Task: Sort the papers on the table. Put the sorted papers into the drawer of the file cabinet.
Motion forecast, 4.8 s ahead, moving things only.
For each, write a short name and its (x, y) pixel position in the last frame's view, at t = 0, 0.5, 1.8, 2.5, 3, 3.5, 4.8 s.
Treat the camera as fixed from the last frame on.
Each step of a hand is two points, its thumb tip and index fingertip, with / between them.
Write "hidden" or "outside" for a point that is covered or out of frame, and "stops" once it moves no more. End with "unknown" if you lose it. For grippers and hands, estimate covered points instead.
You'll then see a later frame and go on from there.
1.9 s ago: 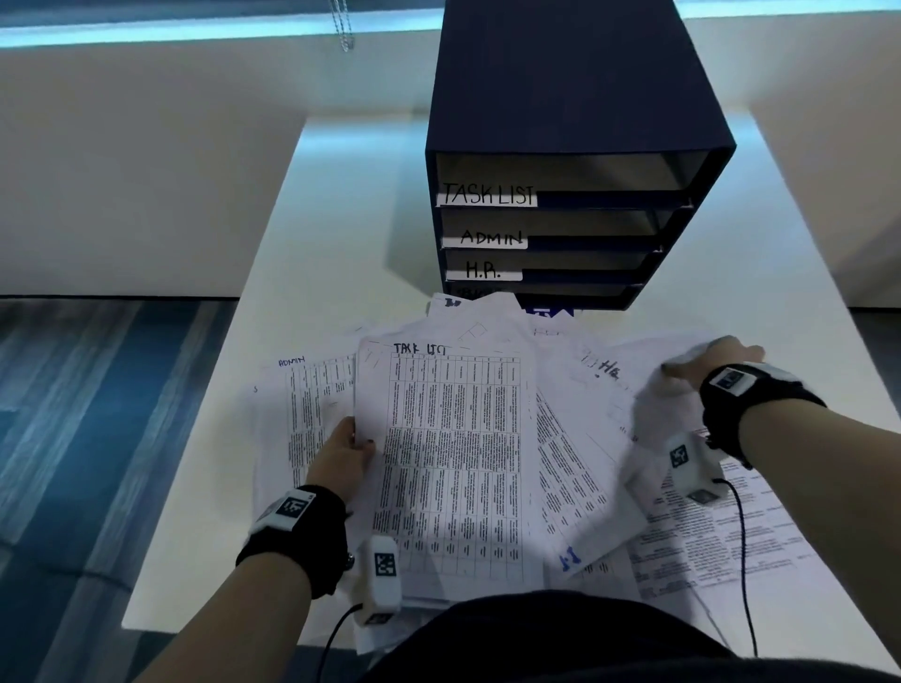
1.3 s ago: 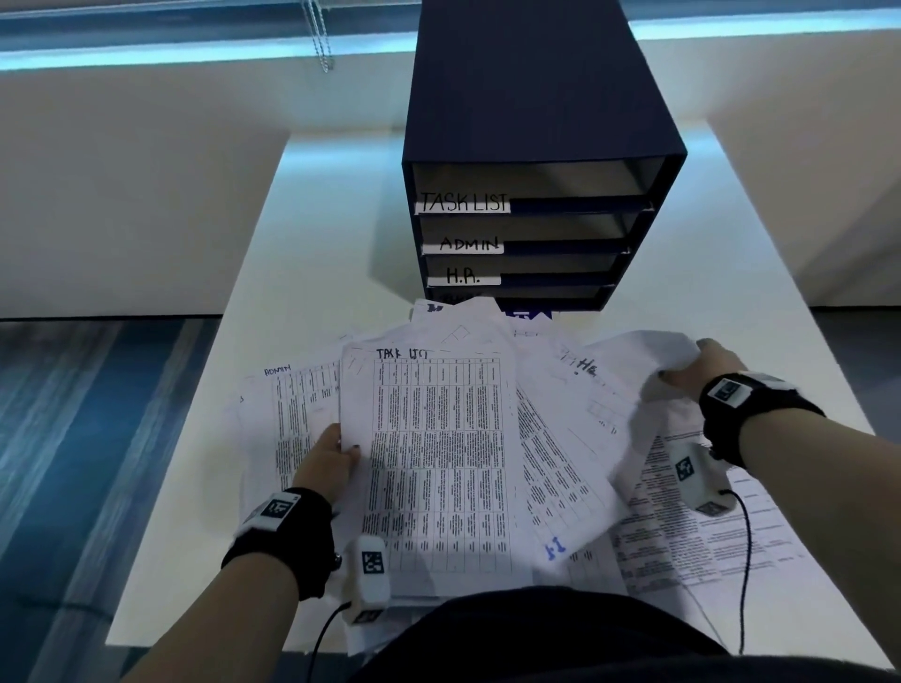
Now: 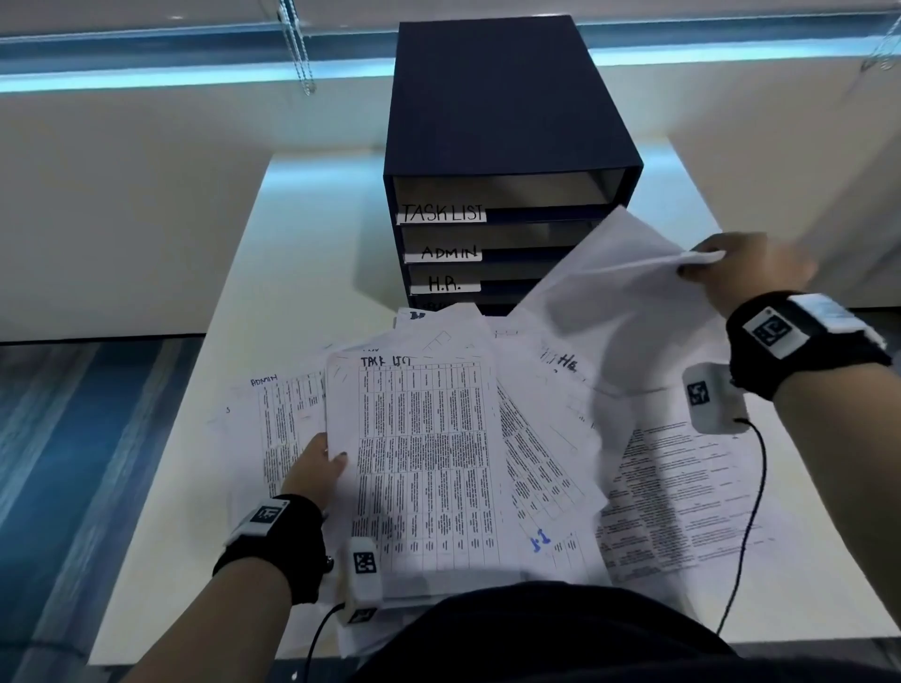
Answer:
stack of papers headed TASK LIST: (420, 472) (415, 469) (393, 414) (369, 394) (418, 386) (505, 316) (510, 191)
loose white sheet: (619, 303) (498, 391) hidden hidden hidden hidden hidden
ADMIN papers with red I.T. mark: hidden hidden (570, 416) (603, 420) (585, 446) stops
left hand: (341, 454)/(334, 447) (338, 451)/(330, 444) (307, 410)/(304, 399) (281, 416)/(275, 421) (329, 395)/(335, 379) (415, 343)/(428, 333) (444, 206)/(444, 191)
right hand: (678, 262)/(687, 264) (571, 361)/(563, 358) (629, 387)/(638, 393) (667, 428)/(679, 430) (569, 361)/(545, 378) (590, 361)/(577, 351) (554, 195)/(564, 180)

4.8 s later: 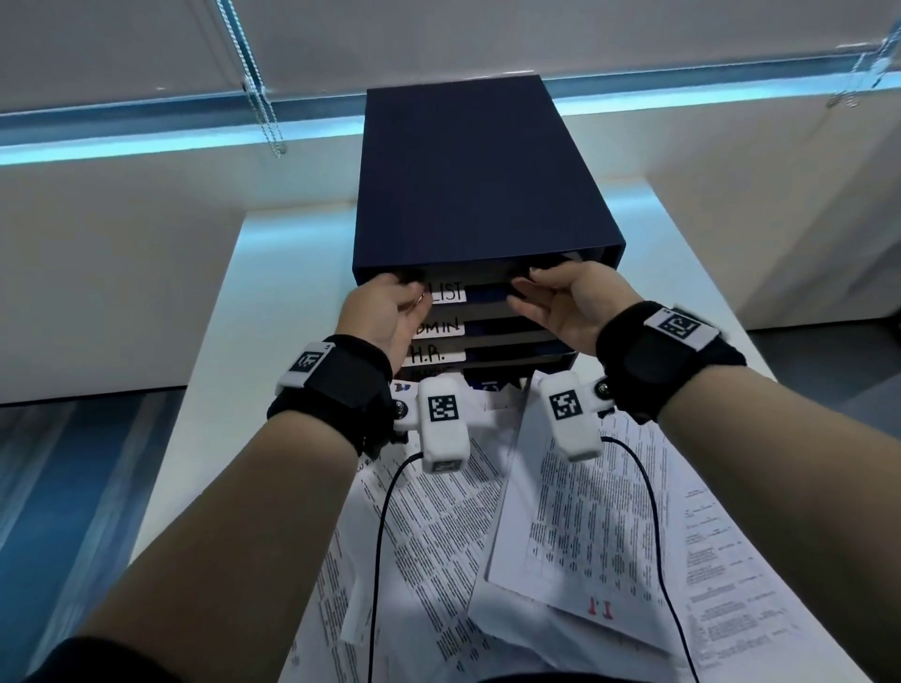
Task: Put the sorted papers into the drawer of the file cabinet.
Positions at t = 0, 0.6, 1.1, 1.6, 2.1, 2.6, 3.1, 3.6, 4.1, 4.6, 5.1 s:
ADMIN papers with red I.T. mark: (588, 514) (588, 514) (583, 526) (552, 547) (503, 589) (524, 567) (492, 546) (487, 537) (437, 503) (431, 491) (454, 377)
printed sheet headed ADMIN: (732, 577) (732, 577) (732, 577) (732, 577) (732, 577) (732, 577) (664, 559) (672, 548) (670, 500) (648, 396) (522, 520)
left hand: (418, 296)/(416, 285) (420, 458)/(435, 447) (505, 529)/(510, 526) (475, 567)/(464, 551) (350, 546)/(349, 526) (377, 507)/(349, 475) (408, 513)/(400, 480) (396, 507)/(388, 471) (350, 485)/(344, 452) (359, 465)/(355, 430) (425, 482)/(436, 439)
right hand: (530, 279)/(539, 266) (609, 431)/(609, 437) (645, 513)/(657, 524) (615, 516)/(607, 503) (566, 541)/(569, 534) (592, 526)/(591, 531) (700, 525)/(739, 510) (729, 512)/(745, 517) (770, 379)/(724, 373) (810, 202)/(751, 192) (533, 361)/(511, 336)

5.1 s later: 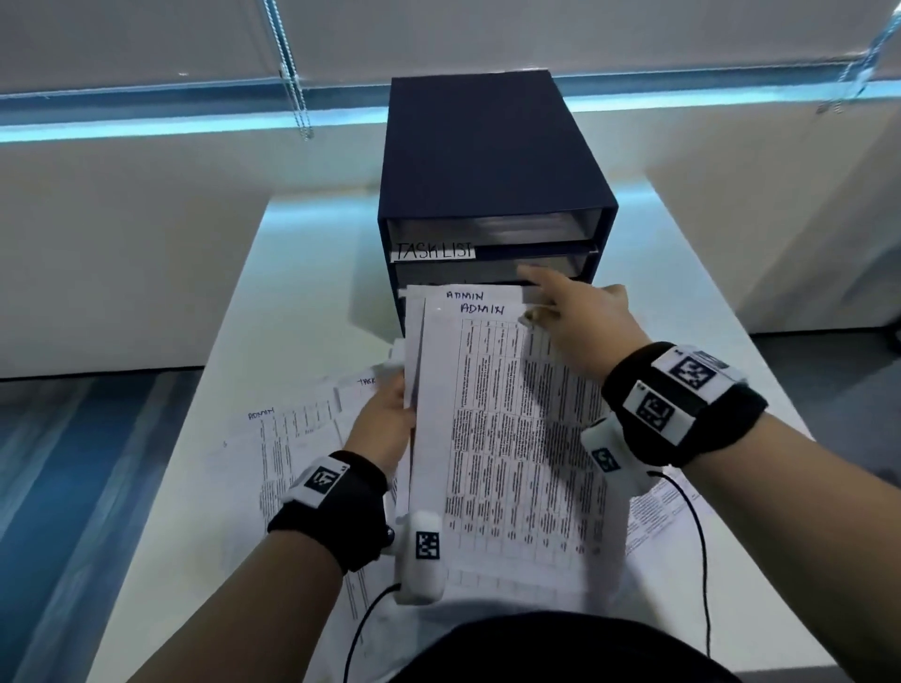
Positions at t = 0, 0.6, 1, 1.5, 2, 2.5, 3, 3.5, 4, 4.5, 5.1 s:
printed sheet headed ADMIN: (518, 451) (480, 452) (440, 427) (463, 474) (466, 475) (468, 479) (464, 484) (514, 423) hidden hidden hidden
ADMIN sheet with red Task List mark: (279, 465) (279, 465) (279, 465) (273, 463) (271, 476) (269, 477) (225, 365) (355, 417) (418, 479) (455, 501) (502, 495)
left hand: (433, 408)/(444, 371) (430, 421)/(424, 388) (389, 417)/(370, 395) (273, 491)/(238, 476) (265, 475)/(242, 472) (250, 463)/(237, 457) (133, 330)/(145, 314) (263, 352)/(262, 353) (339, 416)/(339, 400) (361, 465)/(360, 448) (400, 473)/(404, 453)
right hand: (533, 296)/(515, 277) (517, 321)/(517, 319) (502, 408)/(516, 394) (531, 470)/(545, 456) (530, 468)/(548, 461) (529, 469)/(546, 464) (535, 464)/(537, 454) (522, 429)/(514, 413) (527, 388)/(515, 433) (541, 465)/(534, 463) (565, 471)/(572, 467)

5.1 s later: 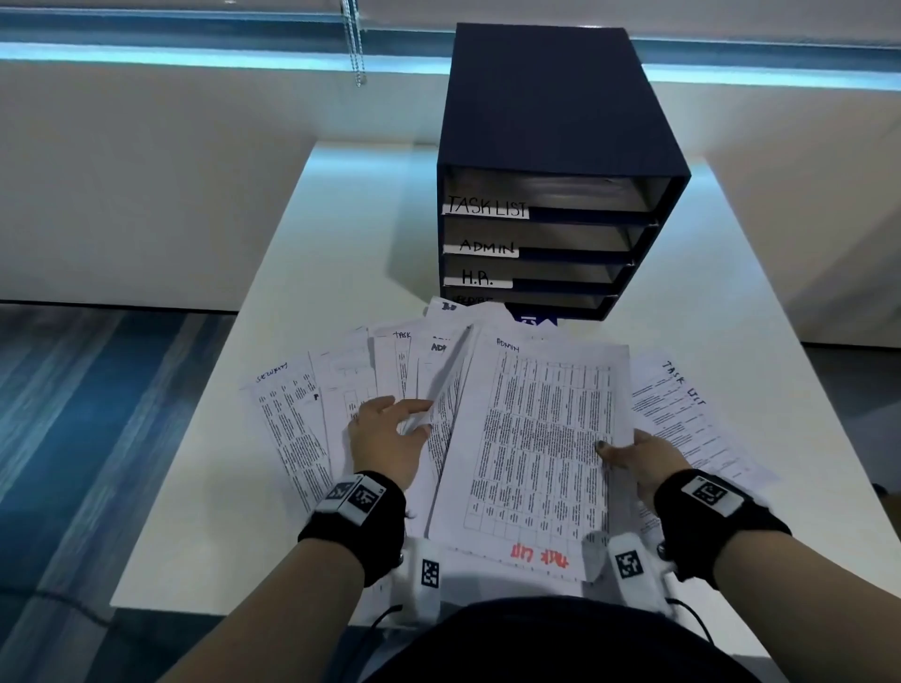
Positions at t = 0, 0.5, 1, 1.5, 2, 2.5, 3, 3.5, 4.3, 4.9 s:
ADMIN sheet with red Task List mark: (538, 453) (550, 458) (563, 461) (586, 473) (579, 473) stops
bunch of sheets headed ADMIN: (436, 366) (436, 366) (436, 366) (436, 366) (436, 366) (453, 383) (453, 401) (443, 392) (458, 385) (448, 392)
SECURITY sheet with red mark: (448, 408) (477, 386) (483, 399) (554, 386) (495, 409) (507, 420) (494, 412) stops
left hand: (431, 424)/(437, 406) (461, 426)/(473, 401) (457, 405)/(439, 366) (513, 446)/(527, 421) (477, 423)/(469, 416) (476, 398)/(484, 424) (457, 413)/(469, 410) (427, 422)/(446, 423) (456, 417)/(443, 385) (444, 416)/(452, 404)
right hand: (593, 445)/(600, 443) (602, 469)/(608, 449) (620, 470)/(626, 450) (646, 483)/(649, 468) (641, 482)/(643, 464) (641, 481)/(644, 466) (644, 478)/(646, 465) stops

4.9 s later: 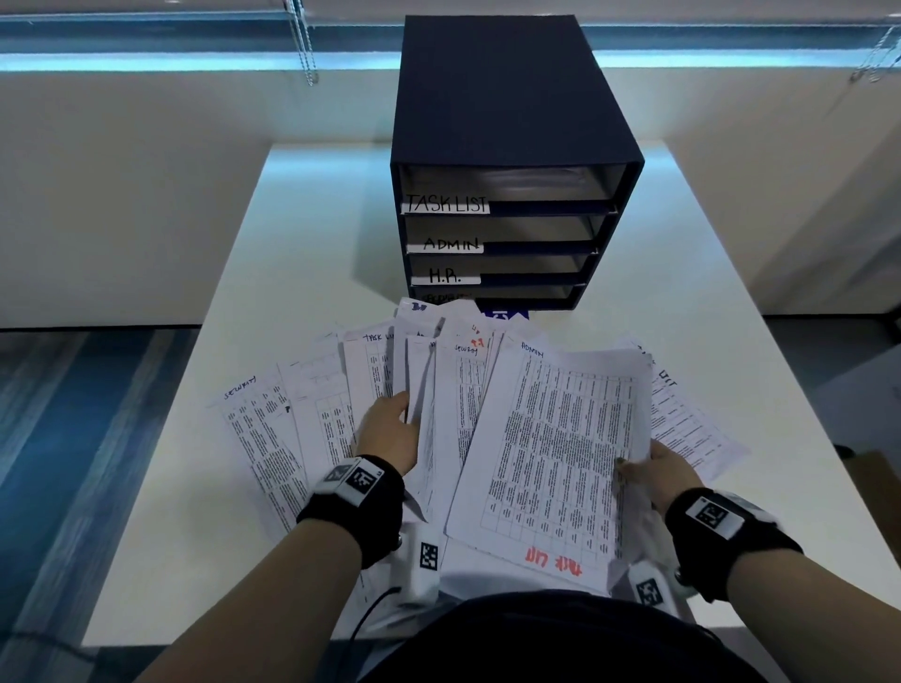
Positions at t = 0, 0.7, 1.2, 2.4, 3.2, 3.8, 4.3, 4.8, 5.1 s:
ADMIN sheet with red Task List mark: (556, 459) (560, 454) (561, 429) (547, 320) (544, 329) (577, 345) (608, 359) (600, 379) (598, 379)
bunch of sheets headed ADMIN: (420, 394) (387, 336) (374, 217) (485, 464) (492, 469) (555, 424) (501, 431) (470, 456) (485, 460)
left hand: (418, 419)/(425, 407) (324, 333)/(330, 280) (238, 172)/(244, 163) (413, 360)/(371, 331) (434, 403)/(433, 405) (458, 282)/(474, 280) (402, 347)/(381, 339) (390, 349)/(404, 346) (412, 379)/(398, 369)
right hand: (621, 460)/(622, 452) (620, 460)/(622, 451) (624, 422)/(624, 417) (559, 430)/(552, 413) (583, 449)/(570, 426) (587, 424)/(595, 433) (594, 433)/(584, 411) (593, 430)/(580, 404) (586, 432)/(578, 407)

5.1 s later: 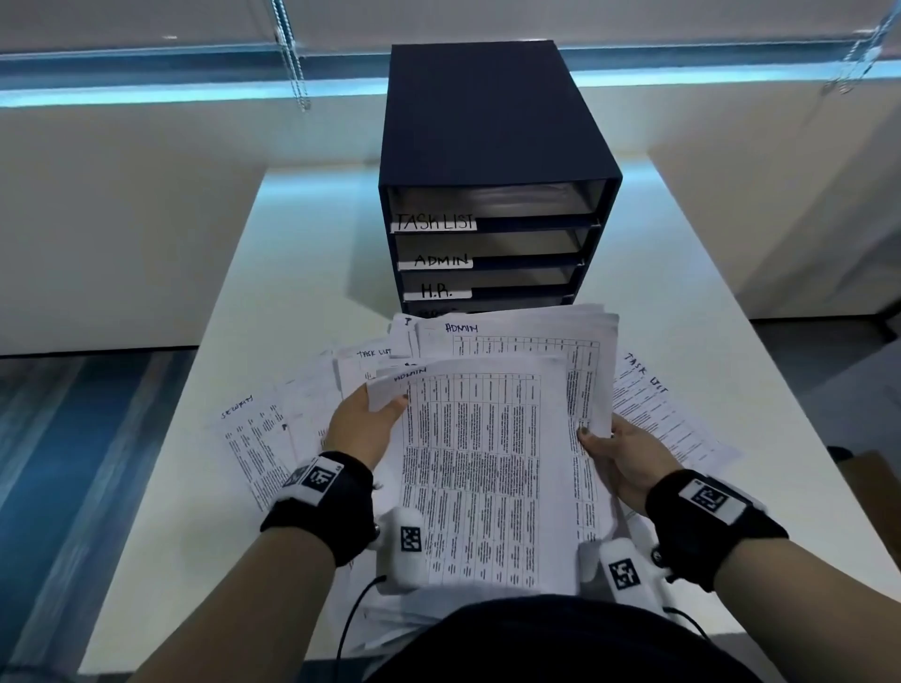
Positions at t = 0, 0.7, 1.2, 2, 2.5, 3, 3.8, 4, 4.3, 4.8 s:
ADMIN sheet with red Task List mark: (588, 387) (573, 363) hidden hidden hidden hidden hidden hidden hidden hidden
bunch of sheets headed ADMIN: (479, 472) (480, 453) (485, 430) (562, 458) (552, 462) (548, 448) (546, 458) stops
printed sheet headed TASK LIST with red mark: (363, 373) (363, 373) (363, 373) (363, 373) (363, 373) (409, 398) (413, 378) (437, 380) (428, 362) (428, 362)
printed table sheet with cursive Admin heading: hidden hidden hidden hidden hidden (367, 404) (367, 404) (367, 404) (368, 421) (366, 426)
left hand: (405, 393)/(392, 383) (407, 365)/(389, 357) (400, 356)/(397, 354) (418, 447)/(404, 429) (367, 441)/(358, 423) (410, 433)/(415, 422) (393, 424)/(394, 423) (407, 428)/(435, 417) (410, 434)/(405, 411) (341, 386)/(348, 364)
right hand: (579, 440)/(570, 416) (560, 441)/(545, 415) (545, 435)/(544, 409) (613, 469)/(614, 448) (605, 472)/(605, 447) (605, 465)/(595, 439) stops

